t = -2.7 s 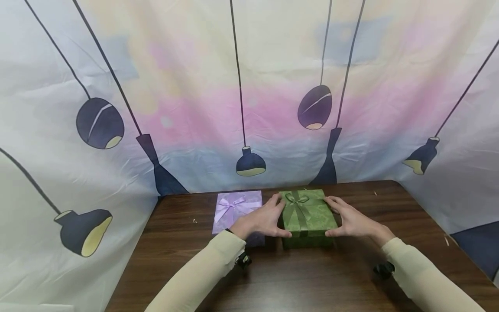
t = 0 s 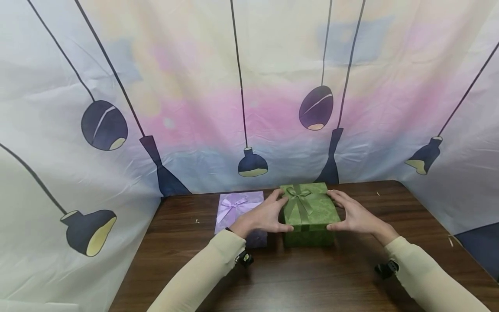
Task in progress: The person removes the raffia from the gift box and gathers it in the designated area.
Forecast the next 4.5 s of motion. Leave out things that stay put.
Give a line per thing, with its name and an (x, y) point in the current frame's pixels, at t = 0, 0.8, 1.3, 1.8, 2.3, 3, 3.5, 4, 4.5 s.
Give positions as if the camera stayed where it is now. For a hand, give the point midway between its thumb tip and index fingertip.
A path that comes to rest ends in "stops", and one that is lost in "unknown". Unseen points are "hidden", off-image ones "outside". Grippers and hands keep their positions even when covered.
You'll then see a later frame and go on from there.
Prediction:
green gift box lid with bow: (310, 205) (311, 203) (313, 203) (314, 207) (317, 210) (319, 215) (320, 221) (322, 233) (325, 245)
left hand: (286, 212) (287, 211) (288, 211) (290, 216) (291, 221) (293, 227) (293, 235) (296, 248) (298, 260)
right hand: (321, 209) (324, 208) (326, 209) (329, 213) (332, 216) (336, 220) (337, 227) (342, 232) (343, 239)

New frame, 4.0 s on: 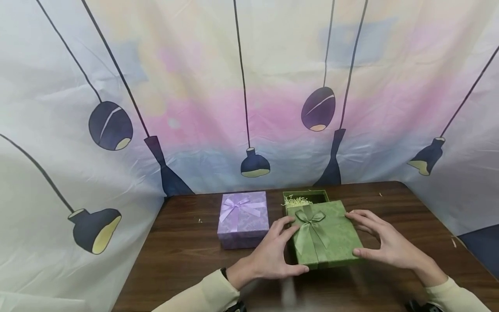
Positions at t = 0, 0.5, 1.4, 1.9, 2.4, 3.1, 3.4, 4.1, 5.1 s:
green gift box lid with bow: (324, 233) (326, 245) (323, 264) (323, 273) (323, 279) stops
left hand: (298, 247) (300, 259) (299, 281) (297, 288) (298, 294) (298, 292) (300, 286) (290, 244) (286, 218)
right hand: (344, 232) (345, 239) (342, 262) (337, 270) (338, 279) stops

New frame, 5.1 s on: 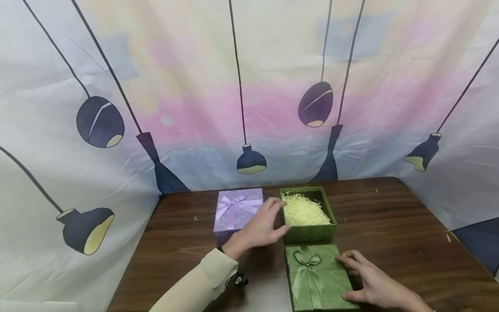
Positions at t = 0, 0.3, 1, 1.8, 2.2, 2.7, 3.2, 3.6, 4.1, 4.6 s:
left hand: (283, 216) (285, 214) (280, 206) stops

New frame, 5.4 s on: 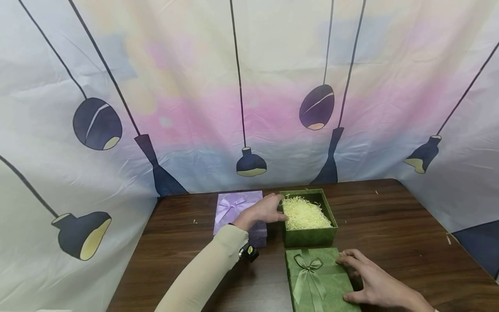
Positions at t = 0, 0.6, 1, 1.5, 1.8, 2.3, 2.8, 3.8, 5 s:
right hand: (332, 279) (334, 251) (329, 235) (320, 224) (316, 218) (308, 214) (302, 212) (295, 212) (288, 215)

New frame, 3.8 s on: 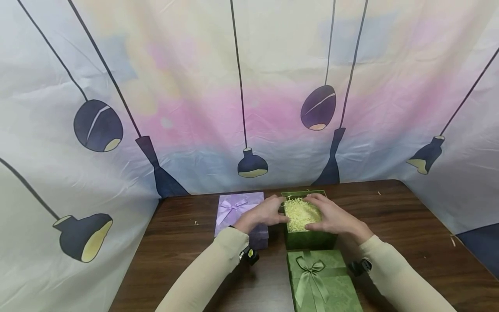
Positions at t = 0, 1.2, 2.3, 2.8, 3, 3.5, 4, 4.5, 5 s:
right hand: (297, 213) (290, 217) (290, 223) (292, 223) (294, 225) (293, 228) (293, 225) (293, 223) (292, 219)

